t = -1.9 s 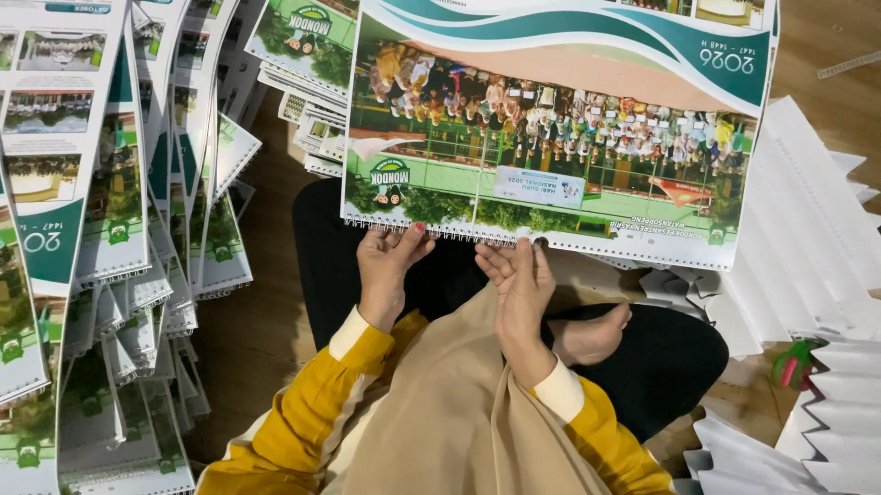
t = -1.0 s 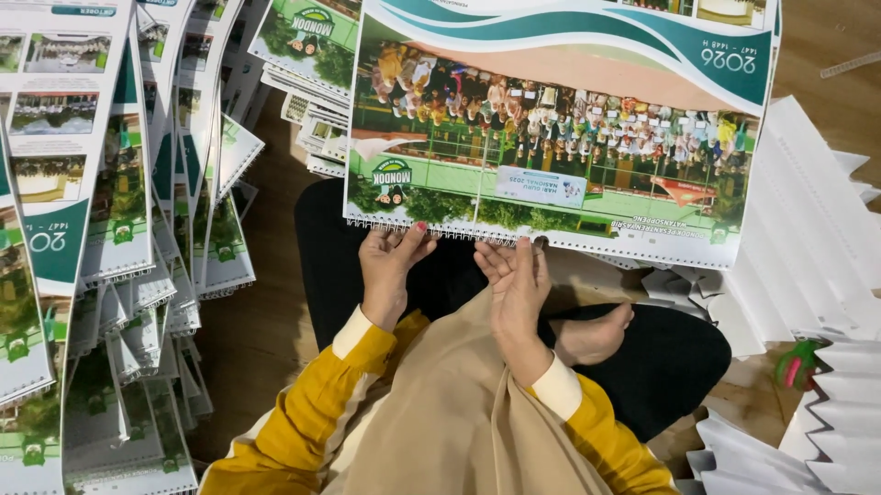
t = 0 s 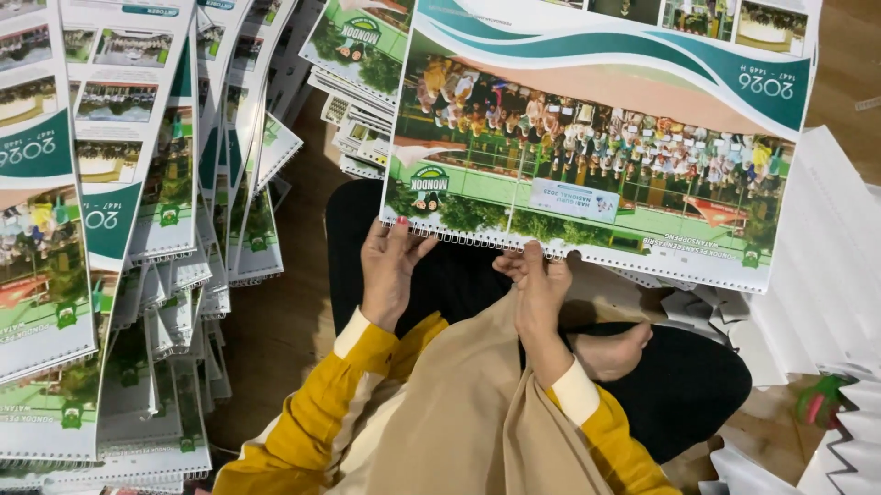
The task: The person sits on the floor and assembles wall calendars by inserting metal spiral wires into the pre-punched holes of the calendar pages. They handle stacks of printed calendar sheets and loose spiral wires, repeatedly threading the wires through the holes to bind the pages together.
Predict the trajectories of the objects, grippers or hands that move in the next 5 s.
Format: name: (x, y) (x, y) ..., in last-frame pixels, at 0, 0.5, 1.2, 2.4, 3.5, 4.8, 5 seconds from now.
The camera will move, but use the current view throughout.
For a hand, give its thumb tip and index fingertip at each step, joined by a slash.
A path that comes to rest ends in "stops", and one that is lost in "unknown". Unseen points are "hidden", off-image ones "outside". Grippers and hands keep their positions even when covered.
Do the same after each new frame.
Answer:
white spiral binding wire: hidden hidden hidden hidden (659, 298) (646, 275) (649, 277)
left hand: (407, 221)/(405, 225) (425, 227)/(416, 234) (515, 237)/(500, 240) (625, 301)/(623, 291) (620, 291)/(615, 275) (594, 264)/(588, 264) (595, 263)/(587, 262)
right hand: (530, 243)/(525, 260) (532, 242)/(531, 263) (636, 268)/(626, 266) outside (716, 319)/(715, 308) (714, 282)/(713, 282) (719, 281)/(720, 279)

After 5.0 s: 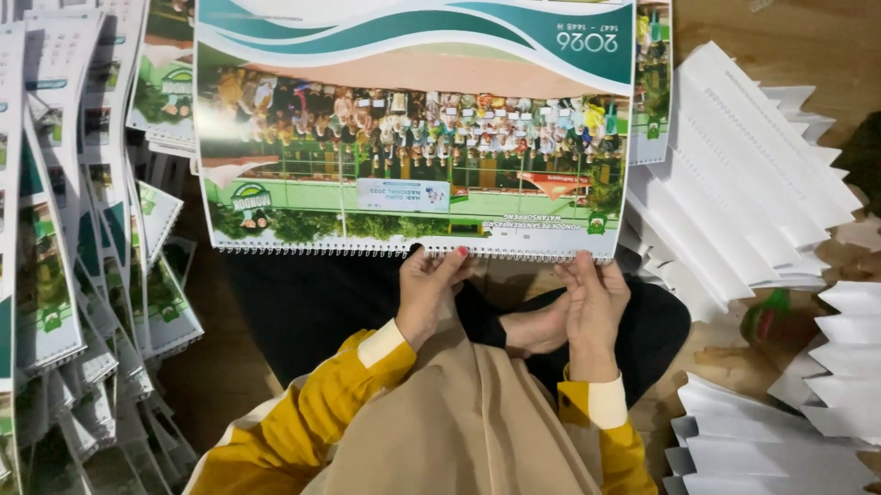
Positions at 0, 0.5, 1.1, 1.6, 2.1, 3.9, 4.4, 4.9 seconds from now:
2026 wall calendar: (413, 117) (420, 112) (417, 111) (410, 114) (415, 109) (271, 105) (113, 188) outside
white spiral binding wire: (516, 257) (521, 258) (518, 255) (520, 261) (515, 256) (253, 406) hidden hidden
left hand: (462, 251)/(458, 250) (465, 251)/(461, 255) (466, 251)/(458, 254) (476, 251)/(450, 264) (477, 257)/(458, 262) (60, 266)/outside unknown
right hand: (581, 252)/(586, 248) (581, 247)/(589, 244) (581, 247)/(590, 244) (580, 258)/(584, 252) (578, 257)/(583, 246) (460, 261)/(457, 238) (303, 417)/(281, 401) (413, 265)/(397, 220)

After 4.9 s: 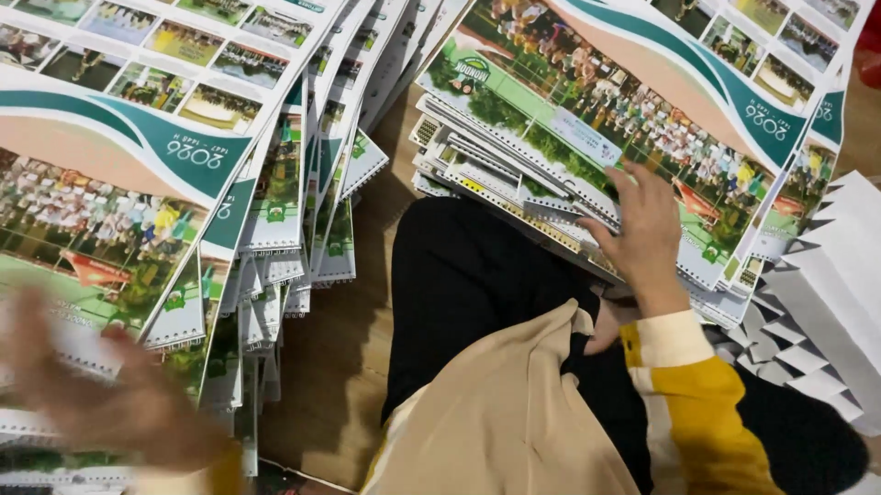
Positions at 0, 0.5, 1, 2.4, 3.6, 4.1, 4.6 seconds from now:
left hand: (121, 322)/(36, 299) (377, 339)/(374, 316) (340, 318)/(350, 318) (531, 291)/(508, 263) (561, 296)/(562, 278) (637, 326)/(634, 300) (584, 324)/(597, 288)
right hand: (578, 214)/(606, 167) (597, 219)/(626, 130) (536, 285)/(562, 300) (610, 330)/(613, 330) (641, 318)/(637, 317) (626, 332)/(622, 327) (573, 357)/(560, 328)

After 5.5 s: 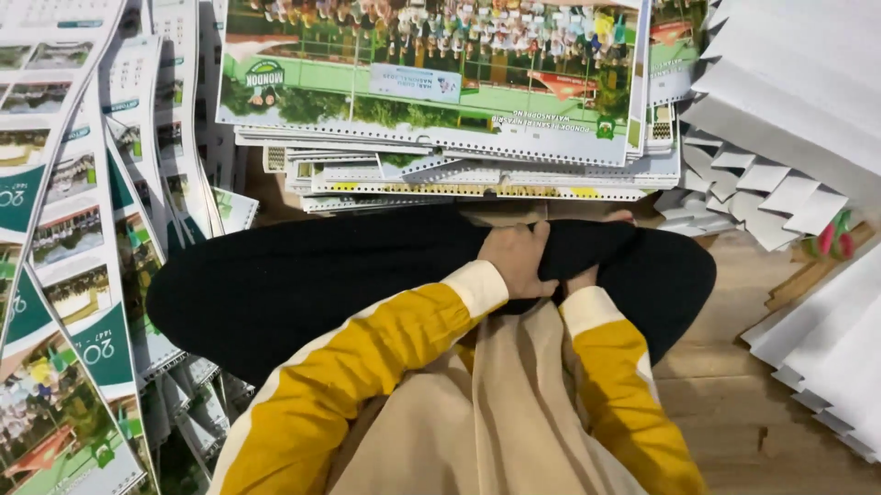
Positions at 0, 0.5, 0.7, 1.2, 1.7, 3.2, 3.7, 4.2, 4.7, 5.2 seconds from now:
2026 wall calendar: (434, 62) (434, 62) (434, 62) (434, 62) (434, 62) (438, 10) (441, 24) (450, 25) (455, 24) (452, 10)
left hand: (553, 285)/(535, 238) (556, 324)/(529, 278) (580, 284)/(595, 258) (567, 246)/(565, 246) (612, 251)/(604, 251) (271, 131)/(235, 100) (495, 170)/(500, 94) (512, 100)/(548, 87) (528, 141)/(537, 126) (533, 122)/(544, 99)
right hand: (557, 256)/(551, 245) (574, 317)/(610, 270) (583, 298)/(600, 293) (608, 272)/(609, 272) (636, 262)/(622, 278) (638, 131)/(640, 145) (596, 154)/(632, 114) (644, 164)/(646, 149) (640, 148)/(631, 135) (699, 110)/(698, 89)

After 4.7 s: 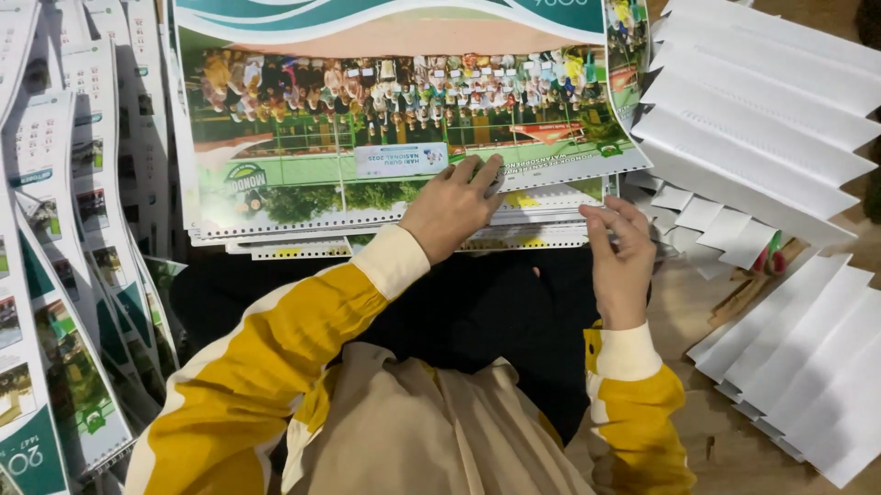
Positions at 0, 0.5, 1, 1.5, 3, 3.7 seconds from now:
2026 wall calendar: (402, 99) (397, 91) (402, 84) (407, 88) (413, 94) (383, 89)
left hand: (486, 207)/(495, 193) (489, 199)/(498, 176) (484, 148)/(516, 128) (500, 212)/(504, 194) (508, 183)/(520, 171) (392, 63)/(393, 24)
right hand: (598, 218)/(588, 204) (651, 190)/(650, 166) (617, 212)/(620, 189) (619, 203)/(618, 180) (631, 189)/(647, 160) (594, 210)/(601, 193)

